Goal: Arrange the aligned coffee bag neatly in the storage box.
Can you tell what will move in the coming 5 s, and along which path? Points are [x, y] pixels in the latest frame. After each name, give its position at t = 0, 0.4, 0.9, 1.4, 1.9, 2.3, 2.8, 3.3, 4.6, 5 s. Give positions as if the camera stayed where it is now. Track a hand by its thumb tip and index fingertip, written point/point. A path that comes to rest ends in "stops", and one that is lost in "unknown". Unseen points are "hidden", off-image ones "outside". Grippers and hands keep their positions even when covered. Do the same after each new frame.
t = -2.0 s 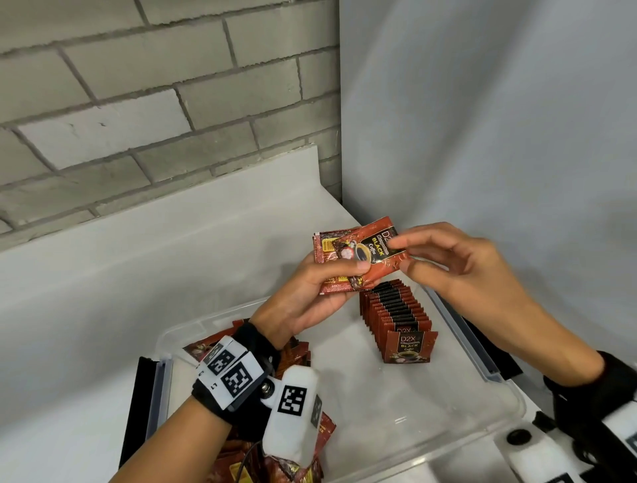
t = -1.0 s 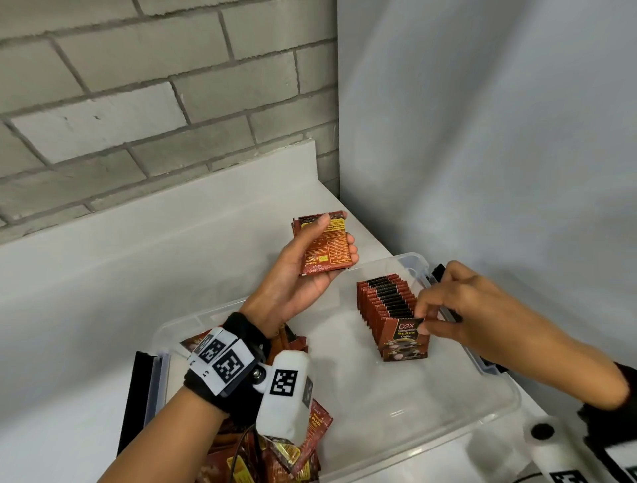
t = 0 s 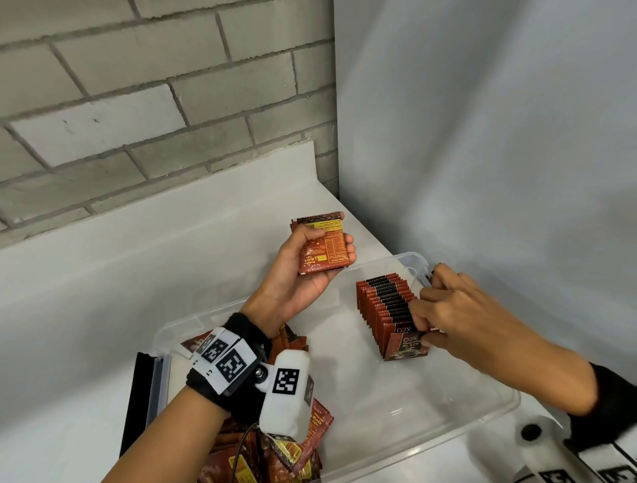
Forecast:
red coffee sachet: [322, 243] [331, 244] [364, 259] [382, 234] [374, 254] [382, 263] [409, 342] [410, 347] stops
red coffee sachet: hidden hidden hidden [346, 257] [332, 249] [337, 252] [337, 253] [337, 253] [366, 268] [382, 280]
small stack of red coffee sachets: [320, 244] [324, 246] [341, 257] [346, 257] [331, 251] [337, 255] [335, 253] [336, 253] [351, 265] [354, 276]
left hand: [325, 229]/[341, 218] [334, 233]/[343, 226] [376, 253]/[376, 227] [333, 208]/[371, 230] [368, 262]/[366, 234] [379, 263]/[379, 236] [362, 244]/[369, 226] [344, 247]/[363, 228] [392, 263]/[388, 248] [381, 250]/[397, 257]
right hand: [438, 363]/[435, 343] [402, 337]/[410, 319] [376, 273]/[377, 265] [392, 246]/[403, 235] [399, 259]/[390, 251] [400, 266]/[397, 243] [427, 356]/[423, 337] [447, 359]/[434, 335] [388, 288]/[390, 276] [403, 277]/[399, 267]

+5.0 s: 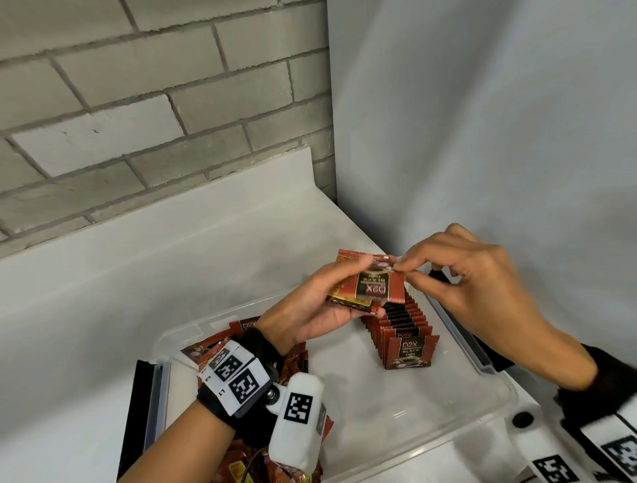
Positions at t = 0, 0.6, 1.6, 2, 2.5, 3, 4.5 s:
red coffee sachet: [378, 284] [379, 278] [408, 350] [410, 356] [411, 356] [416, 359] hidden
small stack of red coffee sachets: [351, 281] [346, 257] [339, 259] [340, 258] [343, 260] [368, 276] [415, 360]
left hand: [377, 255]/[394, 261] [374, 276]/[382, 250] [353, 258]/[366, 235] [358, 261]/[366, 235] [363, 266]/[364, 252] [394, 284]/[395, 260] [373, 290]/[385, 286]
right hand: [399, 281]/[395, 271] [387, 305]/[388, 302] [428, 364]/[427, 347] [428, 371]/[430, 351] [410, 364]/[417, 338] [384, 296]/[385, 285] [433, 376]/[431, 369]

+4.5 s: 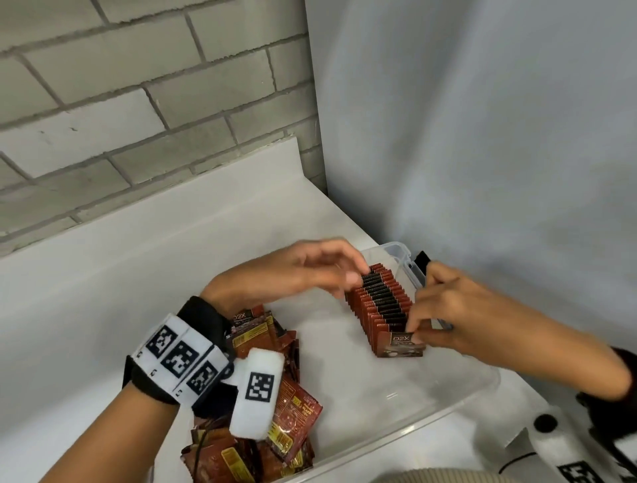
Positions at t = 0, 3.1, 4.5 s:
left hand: [355, 276]/[368, 272] [340, 279]/[362, 251] [335, 334]/[357, 319]
right hand: [419, 358]/[415, 351] [408, 356]/[402, 349] [386, 355]/[384, 353]

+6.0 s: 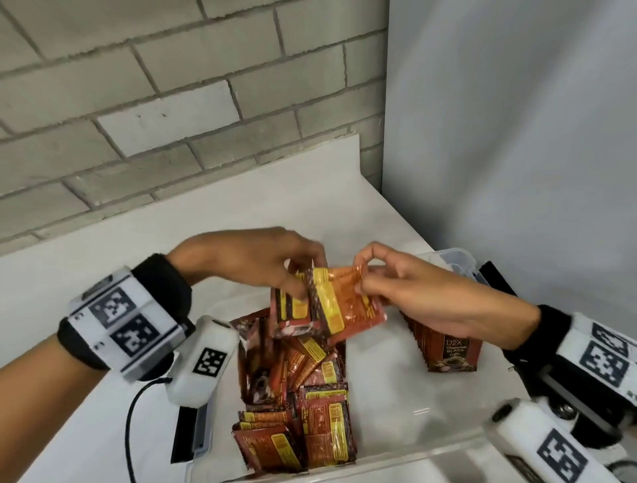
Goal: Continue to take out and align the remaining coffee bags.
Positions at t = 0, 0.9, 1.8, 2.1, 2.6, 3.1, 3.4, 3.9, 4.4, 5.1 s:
stack of red coffee sachets: [323, 302] [340, 235] [328, 223] [333, 226] [328, 231] [339, 222] [332, 227] [328, 227] [326, 230] [333, 242]
left hand: [312, 296]/[324, 283] [347, 227]/[353, 223] [324, 215]/[333, 210] [314, 207]/[333, 202] [318, 214]/[326, 194] [308, 212]/[330, 205] [313, 211]/[327, 204] [308, 203]/[334, 202] [330, 226]/[349, 222] [341, 220]/[357, 233]
right hand: [351, 286]/[351, 277] [347, 215]/[327, 192] [351, 213]/[347, 185] [354, 217]/[369, 187] [346, 224]/[346, 205] [361, 214]/[358, 198] [347, 223]/[342, 211] [340, 228]/[334, 213] [328, 260]/[338, 181] [317, 276]/[319, 209]

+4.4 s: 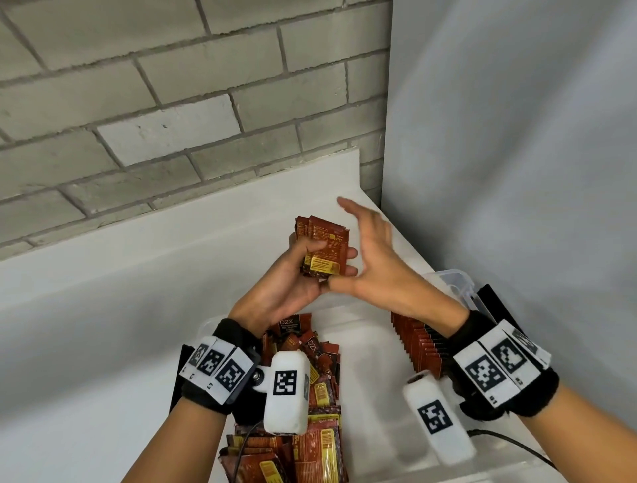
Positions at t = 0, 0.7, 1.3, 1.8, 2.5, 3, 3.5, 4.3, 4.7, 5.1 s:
stack of red coffee sachets: [322, 247] [330, 261] [337, 265] [318, 257] [300, 250] [296, 248] [310, 248] [328, 259] [349, 272] [386, 304]
red coffee sachet: hidden hidden hidden [335, 248] [326, 240] [329, 230] [436, 353] [453, 383] [454, 382] [459, 384]
red coffee sachet: hidden hidden hidden hidden hidden hidden [311, 249] [332, 262] [355, 276] [411, 317]
left hand: [327, 244]/[347, 239] [338, 241]/[354, 251] [355, 258]/[360, 257] [329, 243]/[337, 234] [313, 236]/[323, 215] [327, 240]/[319, 214] [318, 221]/[325, 215] [341, 248]/[348, 226] [364, 266]/[371, 237] [415, 307]/[424, 269]
right hand: [324, 278]/[336, 199] [312, 295]/[316, 226] [320, 301]/[312, 233] [341, 235]/[344, 218] [345, 251]/[335, 236] [336, 258]/[346, 255] [459, 352]/[459, 345] [483, 406]/[484, 385] [447, 377]/[457, 362] [427, 336]/[425, 319]

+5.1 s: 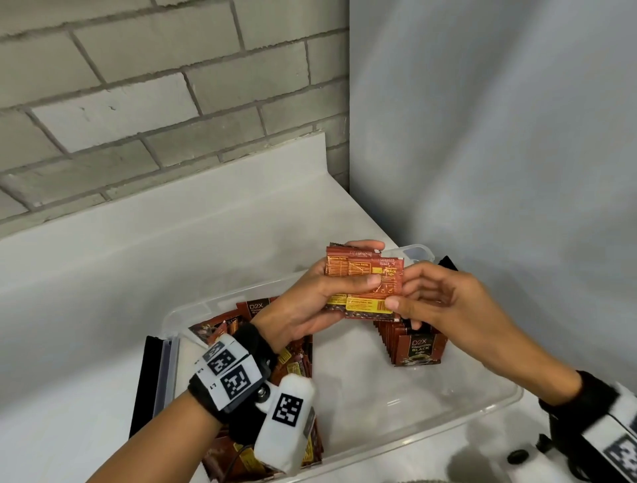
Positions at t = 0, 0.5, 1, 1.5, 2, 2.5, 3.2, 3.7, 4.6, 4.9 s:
stack of red coffee sachets: [351, 279] [350, 279] [335, 258] [353, 281] [345, 281] [350, 281] [354, 280] [352, 290] [331, 260] [315, 252]
red coffee sachet: [374, 289] [384, 294] [383, 271] [401, 278] [417, 353] [417, 351] [421, 355] stops
red coffee sachet: hidden hidden hidden hidden [345, 283] [351, 283] [362, 285] [390, 275] [373, 269] [361, 253]
left hand: [378, 280]/[386, 244] [381, 281]/[387, 261] [370, 264]/[374, 239] [382, 279]/[392, 254] [366, 271]/[378, 259] [363, 279]/[373, 272] [377, 286]/[384, 256] [352, 234]/[397, 269] [361, 263]/[365, 244] [348, 253]/[351, 235]
right hand: [390, 306]/[389, 291] [405, 300]/[392, 287] [388, 299]/[382, 277] [423, 297]/[422, 282] [438, 366]/[439, 350] [445, 353]/[435, 334] [398, 335]/[408, 302] [398, 291]/[408, 282] [392, 291]/[397, 292] [371, 271]/[379, 263]

